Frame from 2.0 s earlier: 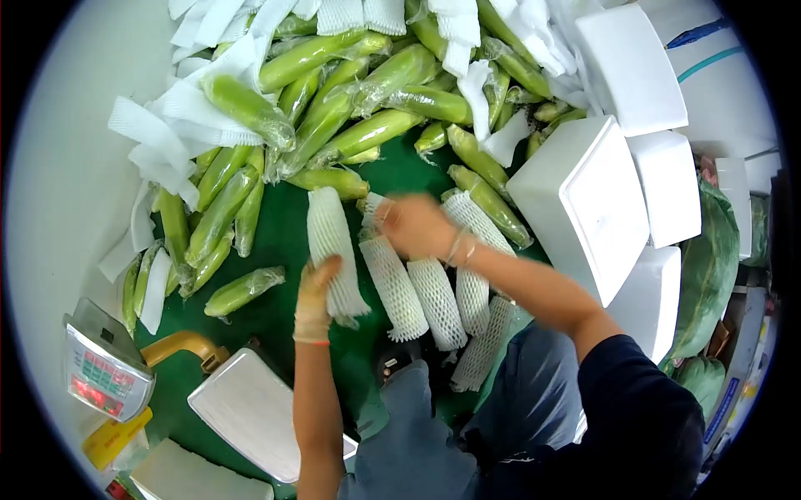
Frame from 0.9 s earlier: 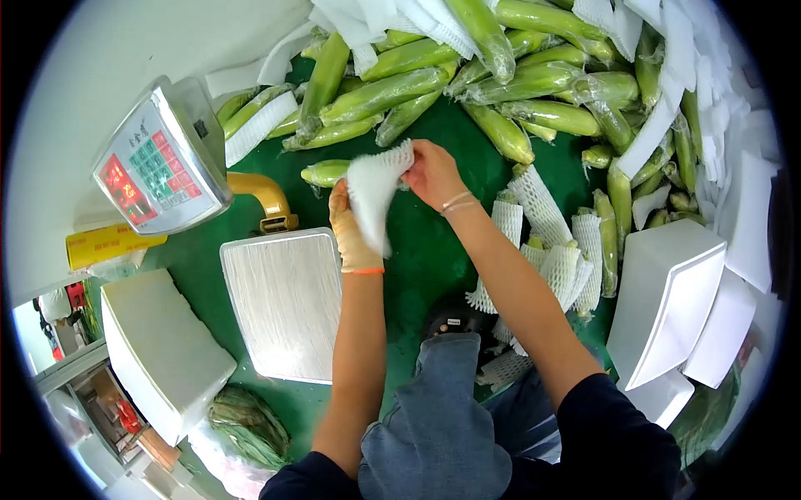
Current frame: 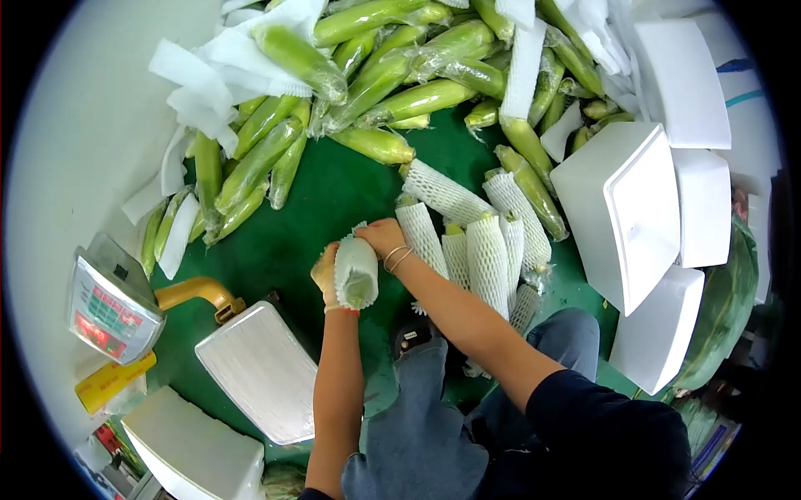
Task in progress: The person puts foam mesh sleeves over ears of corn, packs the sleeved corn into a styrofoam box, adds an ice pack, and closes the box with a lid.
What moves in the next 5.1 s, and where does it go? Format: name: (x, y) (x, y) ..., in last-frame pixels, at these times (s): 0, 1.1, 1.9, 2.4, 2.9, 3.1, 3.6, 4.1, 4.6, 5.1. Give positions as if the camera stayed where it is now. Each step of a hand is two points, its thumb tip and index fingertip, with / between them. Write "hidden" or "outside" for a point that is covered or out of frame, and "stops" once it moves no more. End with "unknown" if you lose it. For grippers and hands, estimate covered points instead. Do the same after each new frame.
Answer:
plastic-wrapped ear of corn: (358, 278) (383, 276) stops
white foam mesh sleeve: (357, 269) (383, 276) stops
plastic-wrapped ear of corn: (373, 144) (373, 144) (361, 141) (348, 231) (306, 180) (312, 206) (356, 254) (342, 247) stops
white foam mesh sleeve: hidden (440, 220) (380, 181) (315, 263) (309, 182) (313, 206) (356, 254) (342, 247) stops
plastic-wrapped ear of corn: (419, 101) (419, 101) (419, 101) (419, 101) (419, 101) (419, 101) (419, 101) (419, 101) (419, 101) (438, 125)
white foam mesh sleeve: (522, 70) (522, 70) (522, 70) (522, 70) (522, 70) (522, 70) (525, 78) (414, 239) (438, 216) (438, 150)
left hand: (340, 248)/(337, 240) (379, 236)/(365, 230) (346, 146)/(353, 146) (337, 225)/(353, 226) (306, 190)/(307, 187) (306, 210)/(317, 201) (367, 274)/(336, 246) (372, 194)/(380, 177) (390, 161)/(398, 162) (423, 151)/(408, 156)
right hand: (352, 228)/(359, 232) (446, 170)/(438, 152) (387, 138)/(397, 135) (338, 179)/(358, 187) (348, 177)/(357, 189) (334, 215)/(346, 218) (516, 48)/(543, 40) (412, 182)/(406, 167) (418, 171)/(418, 164) (422, 172)/(415, 174)

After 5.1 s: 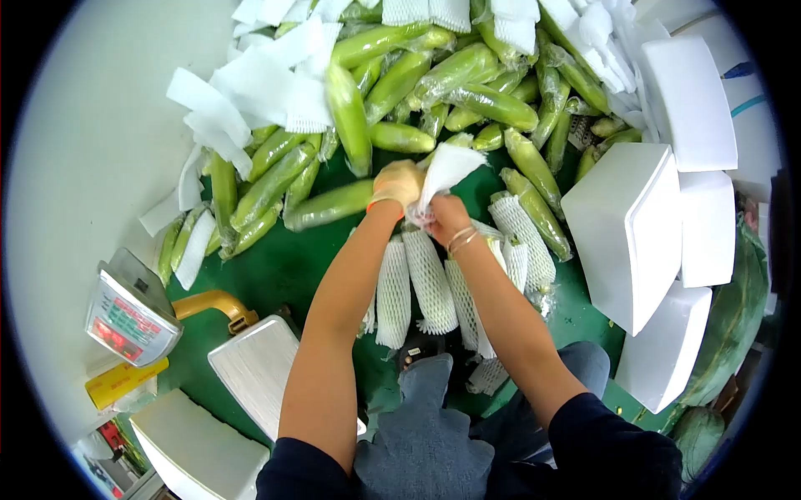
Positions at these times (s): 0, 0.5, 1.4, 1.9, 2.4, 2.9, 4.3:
plastic-wrapped ear of corn: (444, 150) (432, 194) (414, 254) (432, 265) stops
white foam mesh sleeve: (444, 175) (457, 155) (420, 246) (432, 265) stops
plastic-wrapped ear of corn: (332, 205) (332, 205) (332, 205) (332, 205) (332, 205) (337, 220) (355, 200)
white foam mesh sleeve: hidden (287, 119) (287, 119) (275, 180) (282, 220) (300, 243) (347, 178)
left hand: (430, 176)/(415, 181) (426, 181)/(419, 160) (410, 271)/(405, 239) (363, 295)/(349, 269) (299, 236)/(301, 224) (306, 234)/(299, 229) (339, 196)/(345, 192)
right hand: (428, 196)/(421, 199) (453, 151)/(440, 138) (420, 254)/(413, 264) (241, 171)/(211, 143) (306, 232)/(308, 232) (320, 247)/(332, 246) (377, 185)/(379, 200)

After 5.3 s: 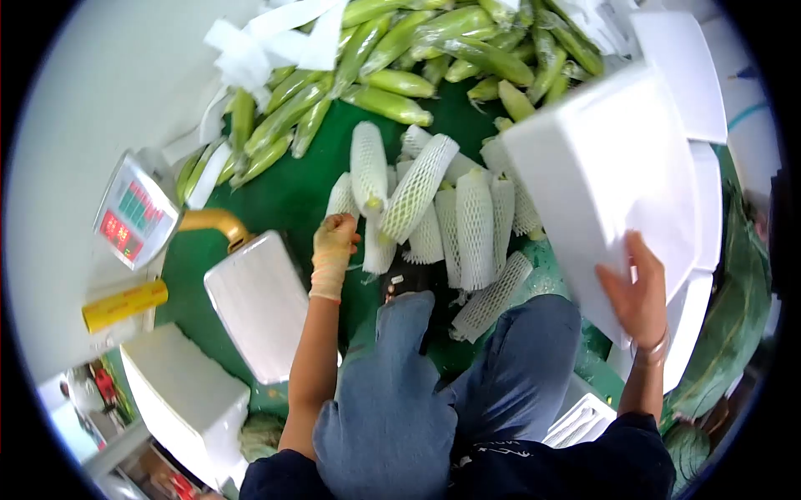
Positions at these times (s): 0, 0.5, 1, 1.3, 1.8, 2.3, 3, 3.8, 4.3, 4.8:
white styrofoam box: (603, 200) (249, 317) (231, 339) stops
corn in foam mesh sleeve: (476, 229) (476, 229) (467, 209) (471, 215) (301, 331) (243, 314) hidden hidden hidden hidden
plastic-wrapped ear of corn: (418, 187) (418, 187) (418, 187) (418, 187) (221, 328) hidden hidden hidden hidden hidden
white foam mesh sleeve: (418, 187) (418, 187) (418, 187) (418, 187) (221, 328) hidden hidden hidden hidden hidden
plastic-wrapped ear of corn: (369, 169) (369, 169) (369, 169) (368, 167) (204, 354) (214, 328) hidden hidden hidden hidden
white foam mesh sleeve: (369, 165) (369, 165) (369, 165) (368, 167) (203, 354) (214, 328) hidden hidden hidden hidden
corn in foam mesh sleeve: (424, 234) (424, 234) (424, 234) (424, 234) (424, 234) (424, 234) (414, 194) (212, 403) (193, 326) (206, 343)
corn in foam mesh sleeve: (448, 235) (448, 235) (448, 235) (448, 235) (448, 235) (448, 235) (455, 236) (211, 366) (213, 321) (224, 333)
corn in foam mesh sleeve: (502, 219) (502, 219) (502, 219) (502, 219) (502, 219) (502, 219) (496, 217) (221, 387) (225, 324) (232, 326)
left hand: (347, 220)/(349, 222) (293, 426)/(263, 408) (311, 217)/(291, 199) (388, 162)/(368, 156) (212, 380)/(219, 353) (218, 346)/(198, 335) (431, 205)/(403, 207) (192, 407)/(206, 393) (196, 338)/(168, 327) (204, 346)/(183, 334)
right hand: (608, 267)/(619, 240) (280, 384)/(278, 380) (461, 240)/(488, 215) (459, 210)/(472, 200) (235, 393)/(252, 328) (228, 365)/(237, 331) (476, 233)/(509, 223) (202, 406)/(221, 367) (218, 338)/(208, 308) (444, 186)/(457, 147)

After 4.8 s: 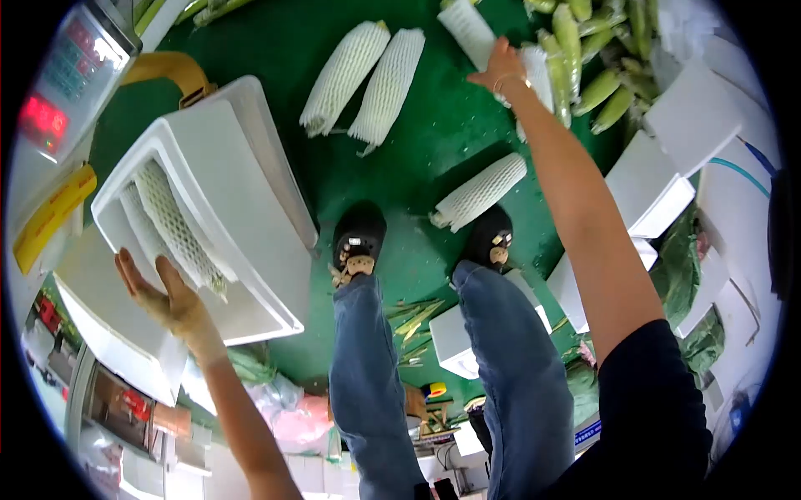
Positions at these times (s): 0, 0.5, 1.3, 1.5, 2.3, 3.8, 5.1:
corn in foam mesh sleeve: (473, 35) (401, 380) (217, 303) (236, 298) (236, 298) (165, 420) (250, 418)
corn in foam mesh sleeve: (481, 191) (481, 191) (481, 191) (481, 191) (481, 191) (211, 355) (231, 299)
left hand: (163, 260)/(130, 250) (403, 425)/(394, 360) (243, 399)/(241, 390) (278, 412)/(276, 404) (323, 460)/(329, 458) (173, 437)/(157, 402) (263, 426)/(258, 405)
right hand: (474, 70)/(502, 39) (459, 456)/(440, 419) (234, 318)/(218, 299) (230, 355)/(218, 341) (281, 411)/(277, 401) (233, 387)/(219, 337) (238, 338)/(219, 294)

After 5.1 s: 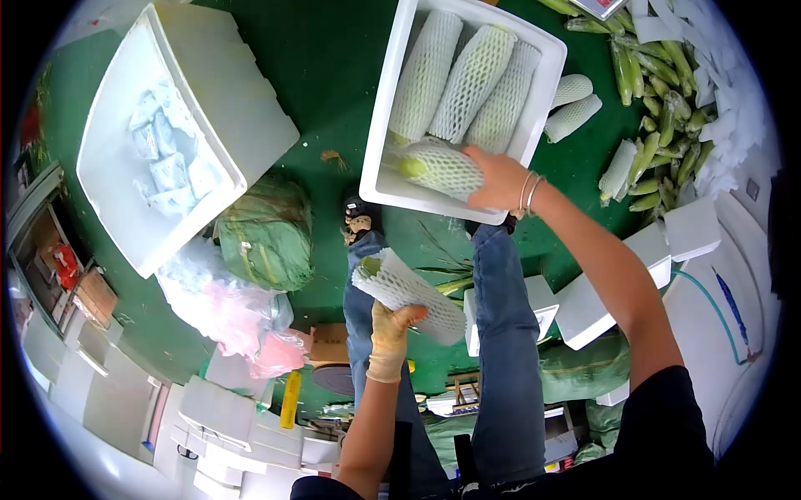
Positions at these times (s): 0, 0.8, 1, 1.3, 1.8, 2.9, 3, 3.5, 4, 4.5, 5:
white styrofoam box: (461, 106) (461, 106) (461, 106) (461, 106) (461, 106) (461, 106) (461, 106) (461, 106) (464, 133) (529, 367) (522, 356)
white ice pack: hidden hidden hidden hidden hidden (279, 205) (438, 179) (475, 178) (502, 375) stops
corn in foam mesh sleeve: (409, 296) (443, 261) (575, 199) (587, 179) (595, 183) stops
corn in foam mesh sleeve: (443, 169) (429, 160) (460, 167) (460, 167) (460, 167) (460, 167) (460, 167) (460, 167) hidden hidden hidden
left hand: (422, 308)/(409, 287) (454, 270)/(428, 242) (576, 227)/(556, 195) (438, 205)/(430, 163) (191, 179)/(186, 151) (245, 237)/(266, 167) (411, 190)/(434, 136) (478, 166)/(474, 140) (396, 127)/(395, 135) (533, 371)/(526, 362) (517, 370)/(516, 358)
right hand: (473, 200)/(464, 156) (467, 188)/(461, 159) (563, 239)/(572, 203) (575, 180)/(588, 184) (578, 282)/(578, 281) (484, 309)/(480, 308) (460, 313)/(457, 308) (486, 285)/(500, 272) (503, 193)/(513, 180) (502, 396)/(509, 389) (537, 394)/(546, 394)

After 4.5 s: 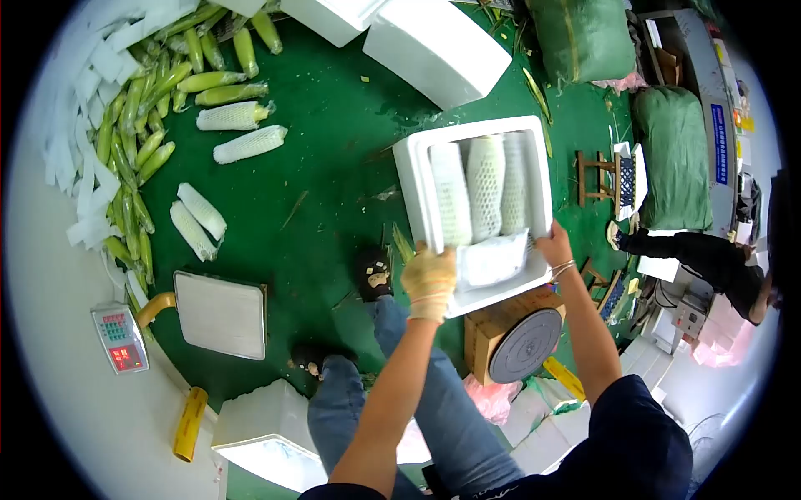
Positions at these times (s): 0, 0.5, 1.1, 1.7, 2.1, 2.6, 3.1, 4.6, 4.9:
white styrofoam box: (478, 212) (485, 194) stops
left hand: (447, 247)/(432, 257) (450, 264)/(437, 258) (396, 307)/(401, 312) (370, 345)/(379, 348) (360, 348)/(366, 349) (332, 311)/(332, 317) (375, 332)/(358, 340) (335, 358)/(336, 365) (385, 406)/(383, 432)
right hand: (539, 237)/(536, 219) (551, 176)/(558, 152) (459, 376)/(456, 361) (498, 432)/(488, 430) (547, 431)/(539, 422) (557, 449)/(547, 442) (573, 412)/(564, 405) (528, 411)/(522, 402) (543, 408)/(536, 400)

